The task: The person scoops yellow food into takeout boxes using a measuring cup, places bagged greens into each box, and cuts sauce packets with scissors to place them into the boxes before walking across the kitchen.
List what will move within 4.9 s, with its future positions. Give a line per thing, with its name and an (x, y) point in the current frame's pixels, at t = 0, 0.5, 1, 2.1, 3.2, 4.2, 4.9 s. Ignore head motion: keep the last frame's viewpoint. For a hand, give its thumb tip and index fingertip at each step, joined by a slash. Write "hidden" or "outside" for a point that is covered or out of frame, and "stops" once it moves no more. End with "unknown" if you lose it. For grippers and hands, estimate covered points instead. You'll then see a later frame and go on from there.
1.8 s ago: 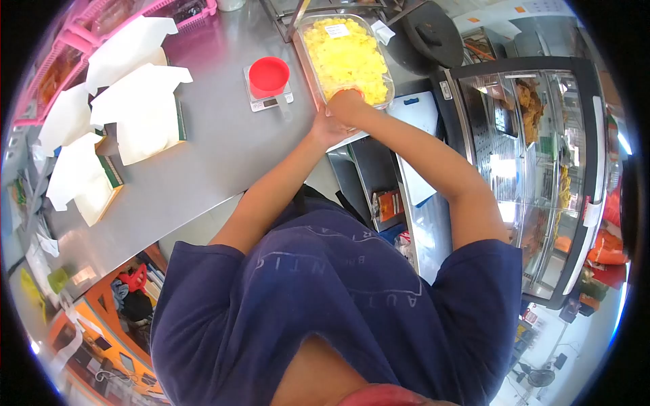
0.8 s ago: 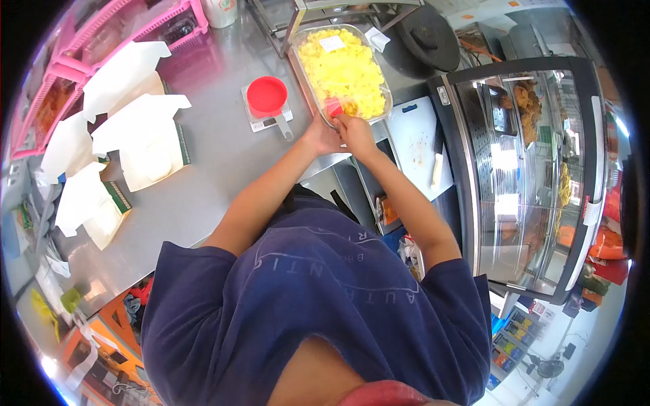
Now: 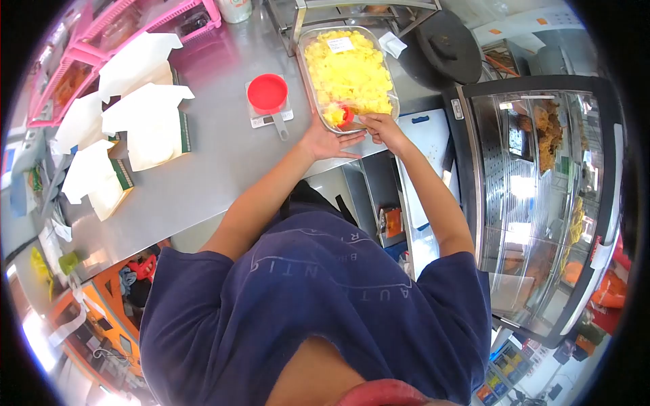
red measuring cup: (342, 116) (346, 116) (351, 112) (123, 148) (346, 117) (360, 109) (333, 117)
left hand: (313, 103)/(357, 118) (312, 108)/(358, 121) (302, 133)/(333, 154) (133, 175)/(131, 170) (288, 153)/(311, 183) (315, 113)/(356, 121) (322, 105)/(357, 112)
right hand: (362, 118)/(361, 125) (370, 118)/(376, 126) (382, 119)/(387, 128) (142, 164)/(133, 153) (355, 136)/(360, 136) (345, 128)/(350, 126) (340, 124)/(350, 126)

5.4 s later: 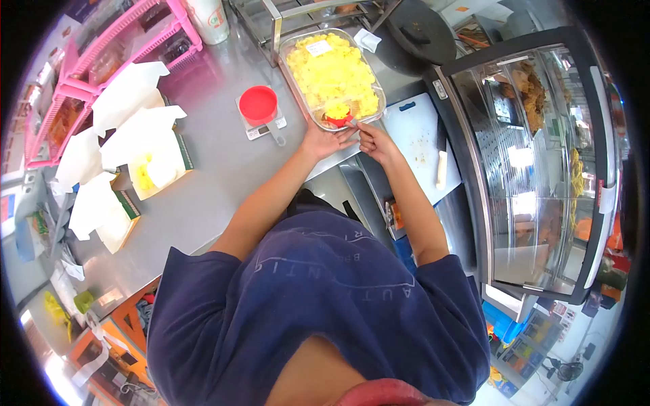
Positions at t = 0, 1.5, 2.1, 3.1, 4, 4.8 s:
red measuring cup: (337, 116) (108, 238) (92, 243) (102, 249) (99, 226) (96, 221)
left hand: (311, 108)/(346, 115) (107, 271)/(107, 263) (104, 264)/(108, 250) (97, 259)/(101, 238) (96, 257)/(101, 237) (90, 268)/(91, 253)
right hand: (359, 123)/(358, 129) (116, 234)/(122, 234) (105, 251)/(101, 244) (108, 254)/(113, 251) (108, 229)/(112, 226) (113, 227)/(112, 231)

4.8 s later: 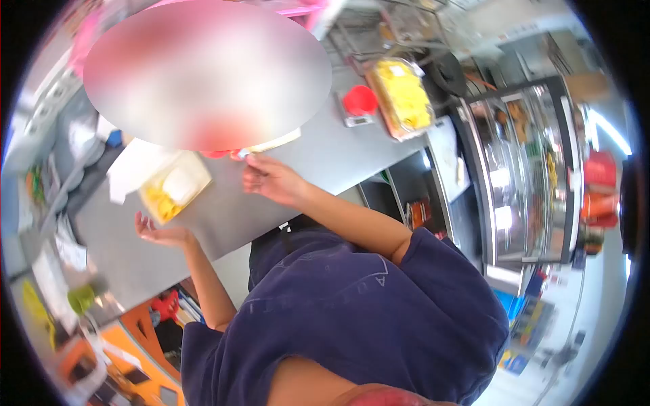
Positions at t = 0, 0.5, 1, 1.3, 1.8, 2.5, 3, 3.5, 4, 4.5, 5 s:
red measuring cup: (215, 146) (421, 120) (415, 116) (415, 118) (415, 118) (416, 118) (410, 119) (417, 118) (419, 120) (425, 119) (378, 64)
left hand: (143, 231)/(141, 212) (397, 135)/(408, 153) (393, 120)/(418, 126) (391, 120)/(416, 121) (395, 113)/(415, 121) (398, 109)/(413, 113) (396, 110)/(413, 119) (394, 110)/(413, 122) (398, 110)/(416, 122) (395, 114)/(415, 125) (281, 44)/(271, 42)
right hand: (251, 158)/(243, 164) (429, 135)/(428, 135) (412, 137)/(413, 133) (413, 135)/(414, 130) (408, 119)/(407, 117) (417, 118)/(414, 123) (419, 131)/(419, 131) (426, 122)/(427, 128) (431, 128)/(434, 134) (440, 125)/(444, 132) (403, 71)/(402, 79)

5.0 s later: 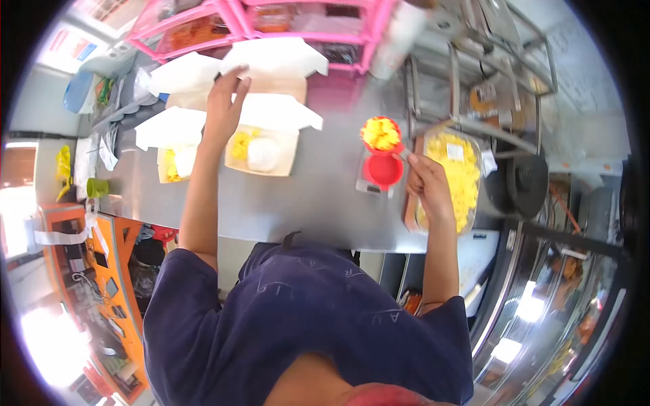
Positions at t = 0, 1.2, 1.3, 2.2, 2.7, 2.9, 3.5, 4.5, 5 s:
red measuring cup: (382, 136) (236, 83) (237, 92) (252, 70) (455, 217) (443, 229) (442, 219) (434, 220) (437, 222)
left hand: (248, 85)/(246, 78) (210, 115)/(215, 116) (209, 116)/(214, 118) (214, 107)/(220, 103) (387, 210)/(392, 238) (416, 212)/(429, 246) (428, 201)/(449, 218) (423, 198)/(441, 223) (420, 198)/(440, 225)
right hand: (413, 157)/(409, 168) (254, 99)/(247, 89) (259, 104)/(250, 95) (272, 74)/(268, 79) (462, 238)/(457, 239) (441, 252)/(442, 249) (432, 222)/(432, 226) (448, 229)/(444, 238) (452, 236)/(448, 242)

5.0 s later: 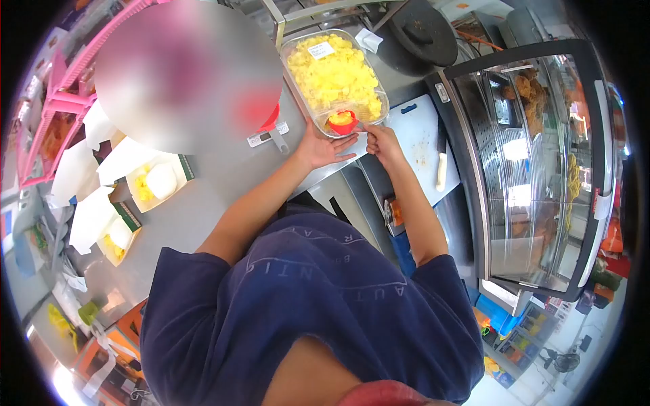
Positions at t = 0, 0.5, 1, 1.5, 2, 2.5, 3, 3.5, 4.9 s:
red measuring cup: (342, 122) (327, 103) (332, 121) (344, 121) (344, 120) (352, 120) (351, 112) (91, 168) (77, 204)
left hand: (309, 113)/(349, 122) (310, 109)/(346, 124) (310, 110)/(347, 123) (308, 110)/(349, 123) (309, 115)/(348, 123) (311, 116)/(348, 124) (295, 132)/(328, 146) (64, 227)/(68, 225) (82, 241)/(87, 220)
right hand: (367, 124)/(367, 132) (332, 124)/(332, 122) (348, 132)/(347, 130) (368, 118)/(370, 125) (369, 121)/(375, 128) (372, 124)/(370, 129) (382, 116)/(381, 125) (79, 172)/(91, 181) (72, 216)/(76, 213)

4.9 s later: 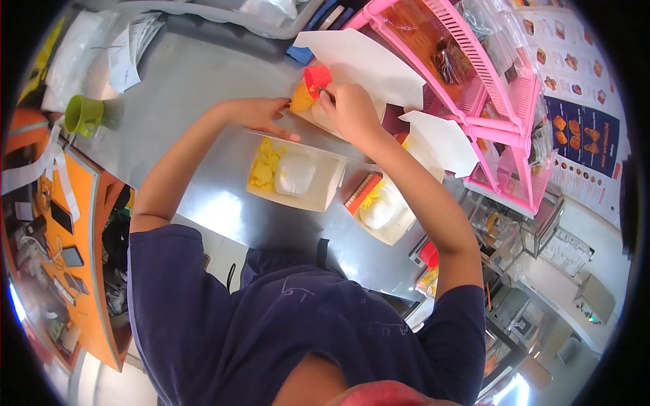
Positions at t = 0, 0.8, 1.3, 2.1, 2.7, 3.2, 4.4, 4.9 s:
red measuring cup: (317, 78) (491, 235) (437, 294) (432, 288) stops
white paper takeout box: (295, 171) (318, 183) (317, 177) stops
clear plastic bag: hidden hidden hidden (522, 285) (511, 258) stops
left hand: (296, 143)/(294, 104) (325, 162)/(334, 148) (450, 230)/(460, 212) (447, 294)/(446, 284) (364, 292)/(359, 291) (357, 299)/(353, 299) (354, 302)/(347, 301) (351, 301)/(344, 301)
right hand: (324, 96)/(330, 104) (490, 273)/(482, 264) (441, 306)/(441, 307) (525, 275)/(522, 274) (519, 254)/(520, 253) (507, 250)/(510, 247) (501, 255)/(503, 251) (507, 254)/(509, 250)

